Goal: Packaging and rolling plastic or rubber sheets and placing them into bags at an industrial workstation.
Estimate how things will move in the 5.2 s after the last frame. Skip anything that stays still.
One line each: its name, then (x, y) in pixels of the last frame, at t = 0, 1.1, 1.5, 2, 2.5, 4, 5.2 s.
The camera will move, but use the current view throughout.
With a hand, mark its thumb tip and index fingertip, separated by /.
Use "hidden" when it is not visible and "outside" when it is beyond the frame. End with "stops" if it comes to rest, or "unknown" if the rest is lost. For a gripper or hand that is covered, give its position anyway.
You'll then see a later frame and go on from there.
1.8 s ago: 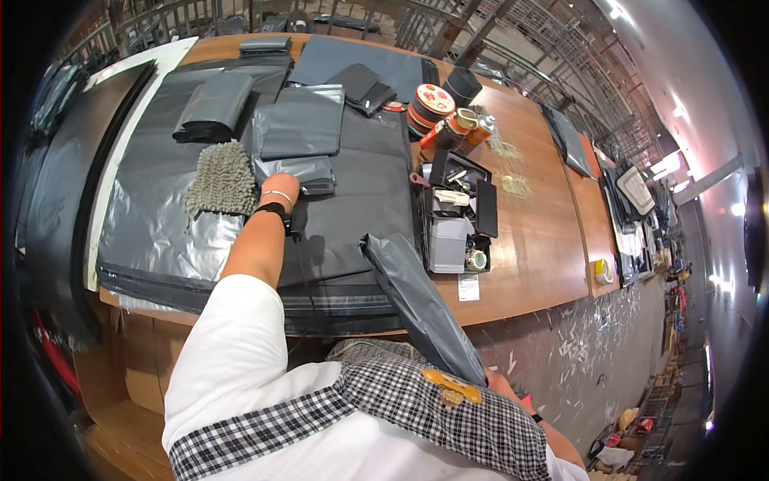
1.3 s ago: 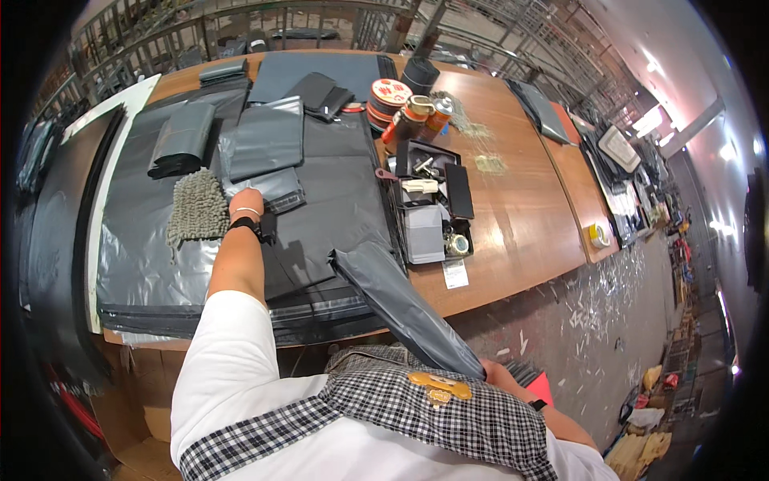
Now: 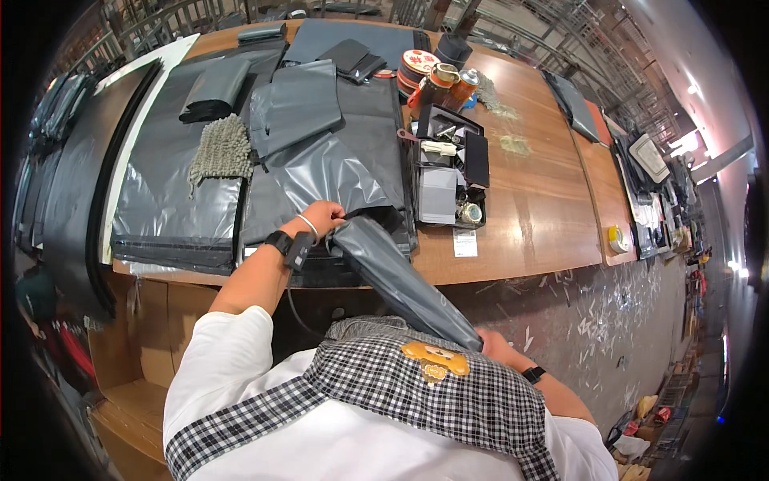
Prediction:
roll wrapped in gray plastic: (402, 283) (439, 289) (458, 291) (540, 273) (531, 334) hidden hidden
gray plastic mailer bag: (327, 178) (344, 206) (366, 203) (508, 136) (524, 229) (519, 235) (526, 243)
left hand: (341, 225)/(339, 222) (374, 286)/(366, 285) (410, 292)/(402, 291) (503, 251)/(495, 249) (489, 318)/(485, 316) (469, 314)/(478, 298) (483, 305)/(499, 311)
right hand: (461, 357)/(467, 335) (480, 339)/(466, 317) (487, 326)/(475, 308) (550, 306)/(537, 281) (532, 301)/(530, 293) (505, 329)/(513, 324) (516, 326)/(518, 327)

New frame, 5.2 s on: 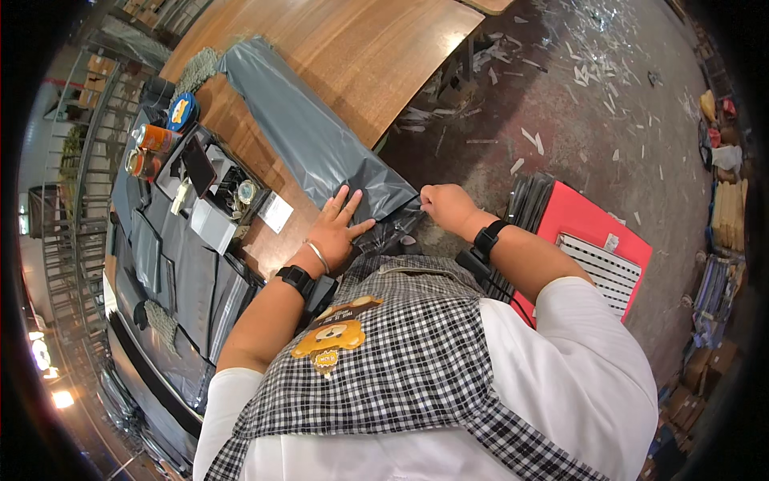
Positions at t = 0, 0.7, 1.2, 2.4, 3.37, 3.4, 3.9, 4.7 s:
gray plastic mailer bag: (315, 142) (302, 141) (299, 139) (296, 124) stops
white shipping label: (275, 213) (275, 213) (275, 213) (283, 225) (286, 199) (285, 199) (286, 201) (316, 243)
left hand: (347, 239)/(374, 223) (340, 247)/(360, 224) (325, 213)/(332, 225) (299, 240)/(298, 230) (295, 241)/(297, 244) (294, 241)/(297, 244) (293, 240)/(295, 241) (302, 231)/(305, 234)
right hand: (426, 207)/(430, 204) (396, 198)/(382, 197) (361, 183)/(371, 159) (334, 189)/(333, 138) (303, 219)/(307, 221) (303, 219)/(307, 222) (302, 219)/(305, 221) (304, 231)/(305, 225)

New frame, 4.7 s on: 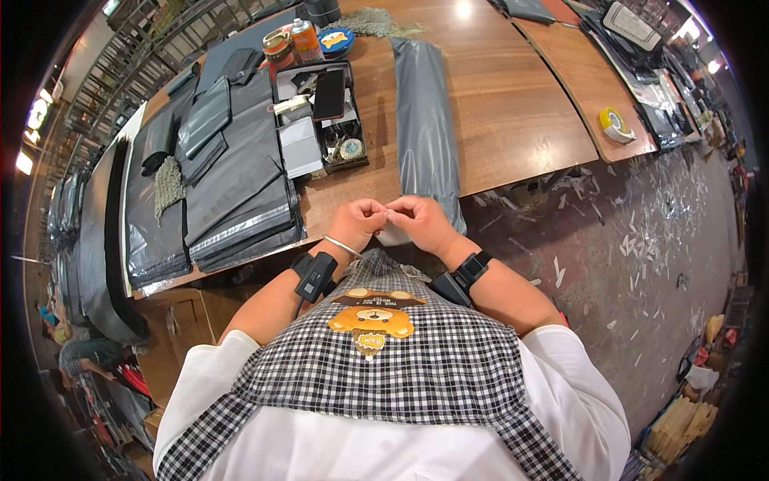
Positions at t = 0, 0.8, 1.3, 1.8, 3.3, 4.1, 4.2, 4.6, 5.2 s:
white shipping label: (392, 232) (432, 185) hidden hidden (432, 202) hidden hidden hidden hidden
left hand: (386, 215)/(386, 218) (276, 304)/(270, 298) (338, 344)/(328, 342) (376, 373)/(383, 370) (337, 393)/(345, 389) (185, 315)/(180, 304) (180, 305)/(178, 294) (175, 318)/(175, 308) (180, 317)/(178, 303)
right hand: (390, 216)/(391, 212) (416, 224)/(424, 188) (420, 198)/(421, 156) (429, 196)/(428, 154) (417, 180)/(419, 143) (417, 188)/(414, 157) (416, 189)/(412, 157) (421, 195)/(419, 163) (422, 196)/(419, 163)

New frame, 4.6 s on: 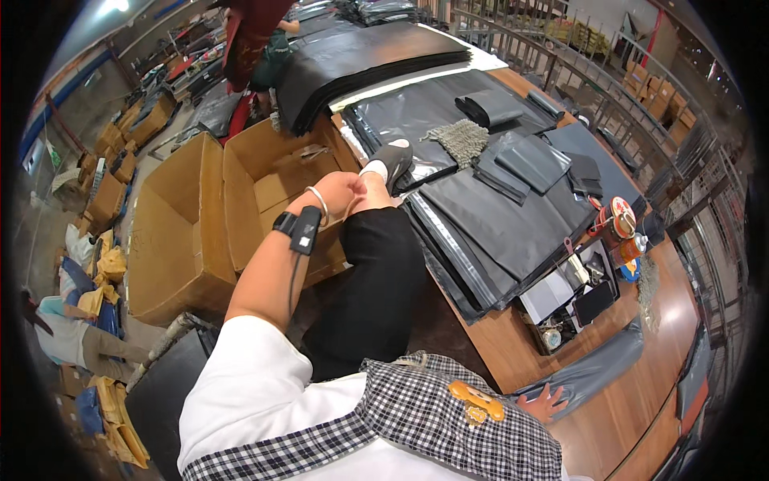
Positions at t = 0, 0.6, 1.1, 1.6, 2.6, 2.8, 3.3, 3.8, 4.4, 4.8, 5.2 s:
gray plastic mailer bag: (591, 370) (591, 370) (591, 370) (591, 370) (591, 370) (591, 370) (591, 370) (591, 370) (576, 383) (579, 384) (490, 432)
white shipping label: hidden hidden hidden hidden hidden hidden hidden hidden (523, 395) (534, 392) (445, 437)
left hand: (352, 199)/(362, 197) (358, 210)/(372, 205) (370, 202)/(376, 201) (365, 208)/(373, 207) (361, 210)/(375, 207) (368, 203)/(378, 197) (365, 206)/(369, 201) (309, 260)/(317, 254) (339, 312)/(344, 310) (427, 258)/(431, 252) (482, 301)/(484, 304)
right hand: (523, 402)/(548, 390) (523, 404)/(549, 390) (526, 399)/(551, 385) (523, 403)/(548, 389) (526, 402)/(550, 388) (524, 402)/(548, 388) (525, 398)/(548, 386) (521, 393)/(549, 381) (525, 388)/(556, 408) (529, 391)/(554, 409) (434, 429)/(443, 431)

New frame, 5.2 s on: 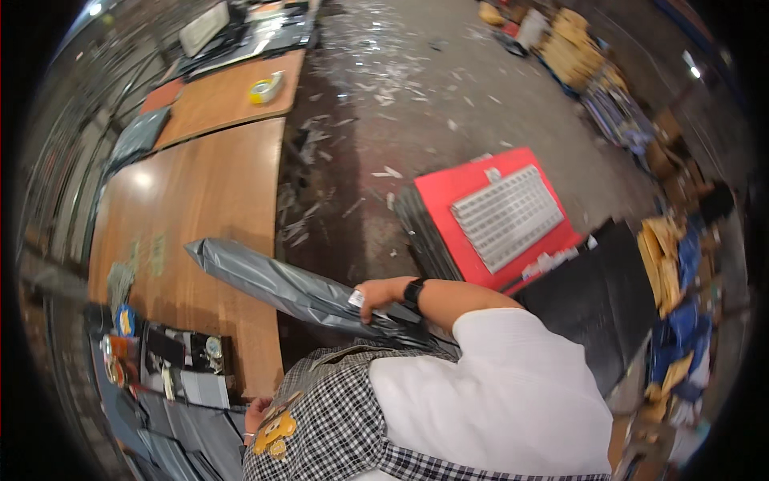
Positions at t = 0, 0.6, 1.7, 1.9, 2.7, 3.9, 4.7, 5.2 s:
gray plastic mailer bag: (312, 298) (404, 277) (423, 194) (404, 204) (508, 14) (518, 29) hidden hidden
white shipping label: (359, 299) (448, 314) (442, 218) (421, 217) hidden hidden hidden hidden
left hand: (273, 406)/(272, 401) (289, 342)/(287, 338) (271, 256)/(270, 257) (266, 234)/(268, 235) (310, 179)/(310, 185) (274, 317)/(274, 320) (306, 460)/(304, 458) (247, 456)/(238, 458)
right hand: (366, 322)/(359, 312) (440, 331)/(431, 319) (430, 213)/(426, 223) (408, 218)/(401, 224) (537, 40)/(529, 48) (431, 215)/(434, 216) (253, 318)/(253, 311) (254, 330)/(256, 317)

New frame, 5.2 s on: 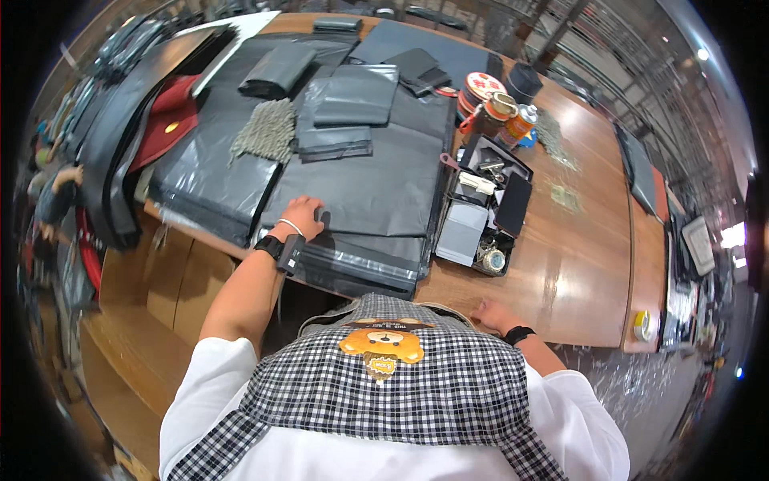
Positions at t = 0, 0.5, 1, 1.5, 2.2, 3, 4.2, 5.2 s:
white mat with black stripes: outside outside outside outside outside outside (493, 469) (495, 458)
small white paper label: outside outside outside outside outside outside hidden (527, 450)
left hand: (320, 225)/(319, 208) (334, 261)/(344, 256) (401, 235)/(404, 232) (514, 334)/(513, 333) (522, 445)/(522, 439) outside/(477, 473) (506, 443)/(506, 434) (501, 440)/(503, 429)
right hand: (471, 310)/(481, 313) (428, 390)/(428, 392) (421, 449)/(419, 451) outside outside outside outside (462, 469)/(448, 469)

